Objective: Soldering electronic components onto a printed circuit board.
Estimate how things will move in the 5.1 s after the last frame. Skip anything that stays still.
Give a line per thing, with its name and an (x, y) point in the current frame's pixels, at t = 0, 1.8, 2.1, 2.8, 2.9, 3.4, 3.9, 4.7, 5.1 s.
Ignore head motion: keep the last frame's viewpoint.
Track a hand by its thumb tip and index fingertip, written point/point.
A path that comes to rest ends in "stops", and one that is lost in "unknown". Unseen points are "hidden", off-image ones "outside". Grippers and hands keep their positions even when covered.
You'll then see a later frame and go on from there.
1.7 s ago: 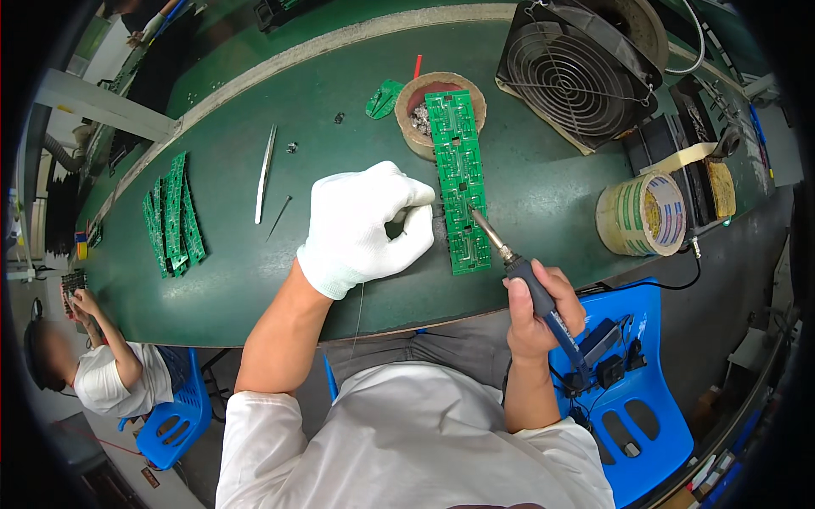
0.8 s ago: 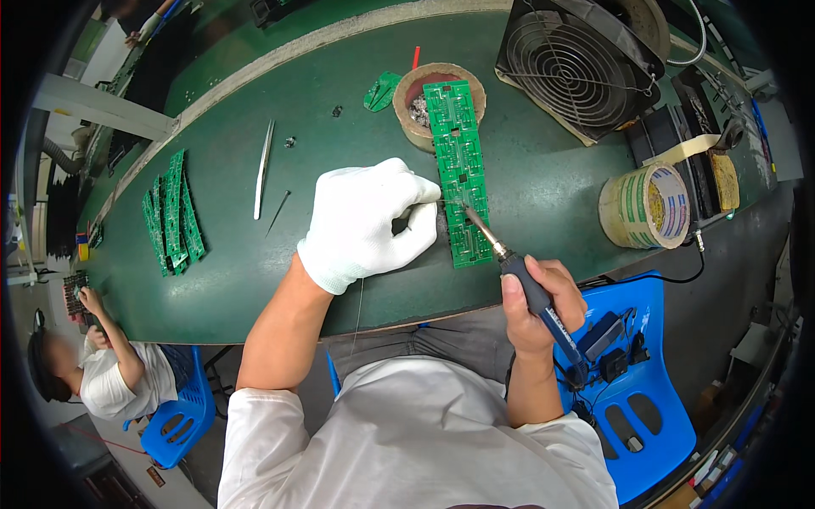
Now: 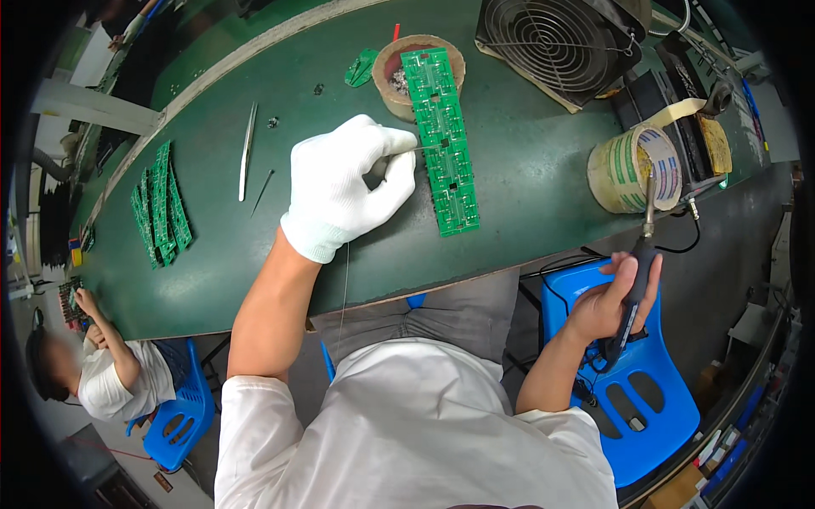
soldering iron with dark blue handle: (641, 265) (502, 289) (501, 291) (515, 294) (514, 294) (512, 294) (675, 320) (515, 293) (512, 294)
thin solder wire: (348, 255) (349, 270) (351, 272) (354, 276) (355, 276) (355, 276) (359, 270) (360, 276) (359, 278)
left hand: (393, 160)/(409, 150) (411, 204)/(420, 201) unknown
right hand: (626, 270)/(650, 258) (483, 289)/(502, 270) (484, 291)/(502, 275) (497, 290)/(519, 274) (497, 290)/(517, 274) (496, 293)/(516, 277) (657, 333)/(682, 328) (497, 295)/(516, 277) (496, 297)/(514, 279)

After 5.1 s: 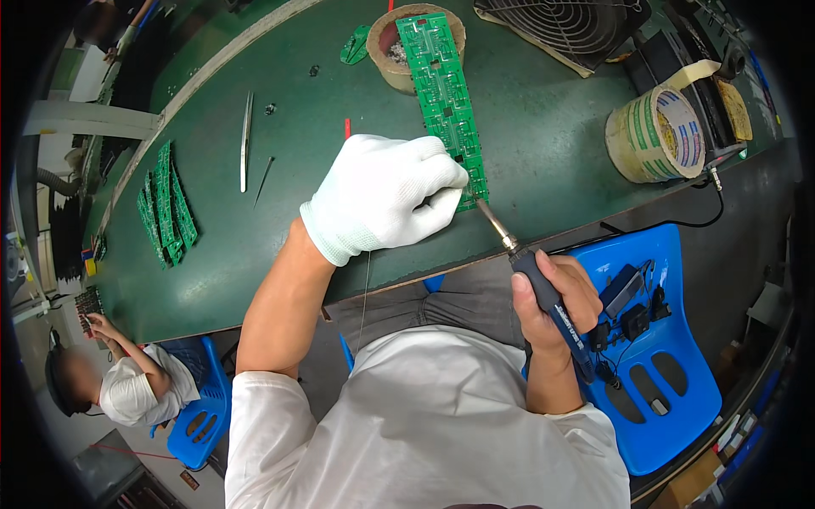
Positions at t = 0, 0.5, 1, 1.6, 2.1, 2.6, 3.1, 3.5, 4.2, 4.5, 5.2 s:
soldering iron with dark blue handle: (534, 274) (693, 249) (589, 232) (566, 172) (562, 156) (566, 162) (567, 162) (585, 149) (651, 171) (776, 201) (759, 114)
thin solder wire: (368, 263) (361, 257) (366, 247) (360, 240) (355, 228) (348, 228) (346, 224) (353, 280) (274, 261) (253, 255) hidden
long green circuit board strip: (446, 108) (446, 108) (446, 108) (446, 108) (446, 108) (446, 108) (446, 108) (449, 113) (178, 168) (179, 185) (179, 185)
left hand: (443, 186)/(452, 182) (420, 137)/(435, 117) (415, 132)/(426, 112) (385, 118)/(392, 96) (380, 112)/(377, 88) (376, 116)/(375, 92) (359, 115)/(360, 85) (443, 160)/(485, 115) (180, 208)/(157, 193) (248, 282)/(242, 263) (286, 281)/(278, 271)
right hand: (517, 277)/(535, 258) (687, 269)/(712, 263) (565, 240)/(601, 216) (545, 182)/(575, 149) (534, 171)/(562, 141) (542, 177)/(569, 146) (549, 177)/(574, 145) (571, 158)/(590, 132) (644, 172)/(654, 148) (770, 182)/(780, 180) (682, 104)/(679, 75)

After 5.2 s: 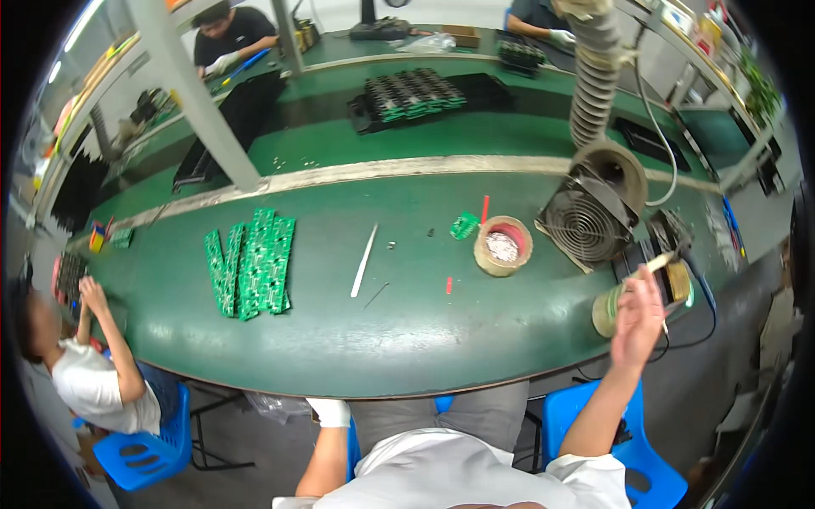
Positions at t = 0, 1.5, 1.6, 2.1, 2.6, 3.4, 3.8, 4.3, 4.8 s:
stack of populated circuit boards: (414, 94) (418, 98) (418, 99) (412, 92) (415, 91) (414, 154) (419, 195) (414, 204) (414, 204)
long black tray: (436, 104) (436, 104) (436, 104) (436, 104) (436, 104) (436, 104) (436, 104) (431, 91) (510, 87)
left hand: (318, 373)/(310, 362) (385, 91)/(366, 116) (389, 90)/(368, 114) (385, 92)/(379, 114) (398, 97)/(399, 107) (401, 153)/(398, 157) (380, 182)/(353, 192) (351, 113)/(342, 115) (372, 132)/(370, 113)
right hand: (639, 285)/(642, 266) (437, 85)/(451, 97) (436, 89)/(452, 101) (422, 71)/(426, 83) (424, 75)/(419, 85) (430, 138)/(430, 141) (440, 188)/(454, 185) (493, 274)/(503, 222) (435, 209)/(453, 175)

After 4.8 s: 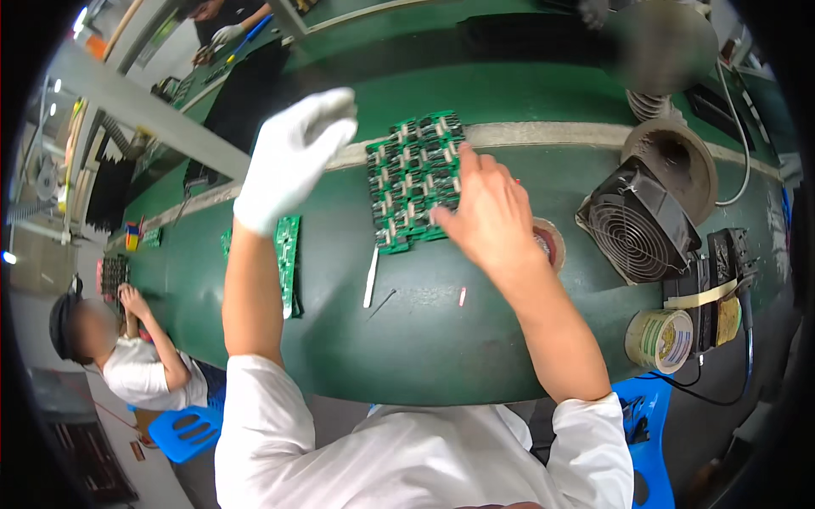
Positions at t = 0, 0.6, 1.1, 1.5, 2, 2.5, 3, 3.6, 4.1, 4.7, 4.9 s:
soldering iron with dark blue handle: (746, 295) (746, 295) (746, 295) (746, 295) (724, 400) (554, 371) (554, 366) (562, 368) (558, 363) (565, 375) (566, 384)
long green circuit board strip: hidden (469, 307) (464, 364) (467, 361) (465, 363) (464, 369) (466, 378) stops
left hand: (345, 131)/(343, 101) (381, 343)/(360, 308) (421, 368)/(423, 354) (420, 367)/(420, 352) (422, 367)/(421, 350) (423, 373)/(422, 358) (427, 391)/(425, 380) (430, 387)/(429, 375) (423, 385)/(425, 374) (419, 378)/(423, 368) (422, 377)/(423, 363)
right hand: (443, 208)/(466, 160) (512, 352)/(513, 296) (754, 358)/(758, 332) (753, 325)/(750, 313) (745, 399)/(741, 388) (529, 384)/(565, 369) (526, 373)/(562, 359) (534, 372)/(569, 361) (535, 368)/(566, 353) (536, 376)/(569, 366) (538, 381)/(573, 378)

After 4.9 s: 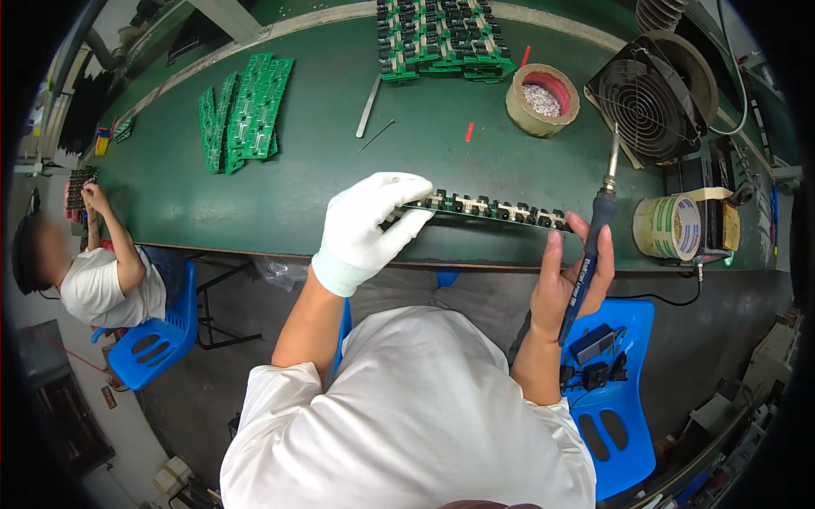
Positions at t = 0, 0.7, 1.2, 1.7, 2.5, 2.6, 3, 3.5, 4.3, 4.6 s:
soldering iron with dark blue handle: (602, 216) (608, 226) (543, 201) (529, 187) (511, 188) (512, 188) (607, 180) (599, 188) (572, 187) (573, 186)
long green circuit board strip: (481, 210) (486, 211) (467, 209) (476, 208) (489, 211) (489, 210) (564, 214) (466, 191) stops
left hand: (422, 215)/(428, 189) (420, 211)/(427, 187) (428, 217)/(436, 194) (440, 219)/(449, 195) (430, 218)/(434, 188) (432, 216)/(436, 185) (456, 230)/(450, 180) (389, 203)/(394, 183) (385, 207)/(395, 192) (388, 206)/(396, 191)
right hand: (555, 240)/(603, 225) (556, 245)/(607, 235) (507, 227)/(545, 200) (496, 223)/(519, 192) (495, 221)/(498, 200) (495, 221)/(498, 200) (529, 239)/(614, 200) (541, 219)/(608, 195) (530, 211)/(573, 186) (531, 209)/(575, 186)

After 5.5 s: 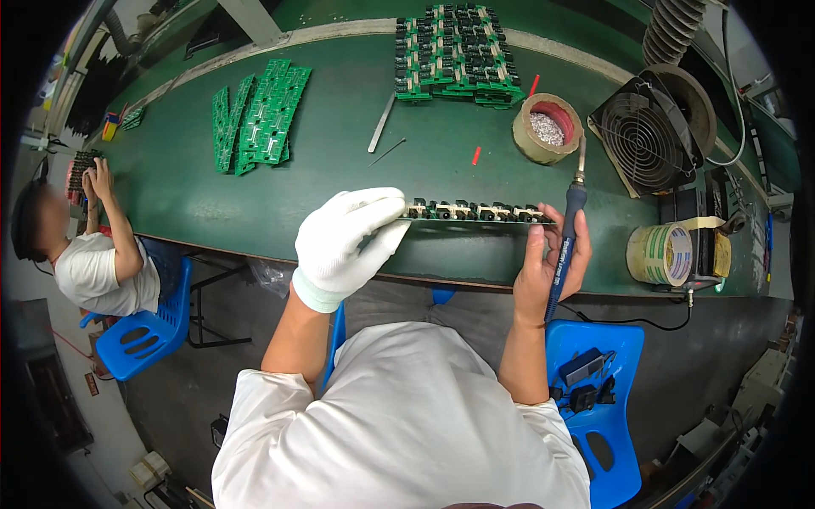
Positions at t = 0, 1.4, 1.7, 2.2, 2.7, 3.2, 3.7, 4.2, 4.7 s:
soldering iron with dark blue handle: (574, 210) (539, 207) (517, 200) (502, 208) (571, 226) (583, 219) (579, 224) (581, 241) (605, 261)
thin solder wire: hidden hidden hidden hidden hidden hidden hidden (350, 309) (548, 261)
long green circuit board strip: (461, 213) (451, 213) (446, 218) (441, 220) (488, 208) (550, 174) (557, 180) stops
left hand: (399, 222)/(403, 202) (407, 219)/(412, 201) (409, 226)/(415, 203) (392, 224)/(396, 200) (428, 181)/(435, 162) (500, 91)/(508, 67) (292, 261)/(284, 253) (343, 315)/(346, 309) (524, 257)/(532, 241)
right hand: (535, 230)/(576, 208) (503, 237)/(536, 207) (487, 235)/(511, 201) (479, 236)/(496, 210) (519, 254)/(561, 232) (536, 243)/(583, 215) (529, 216)/(587, 189) (516, 264)/(583, 246) (558, 285)/(606, 271)

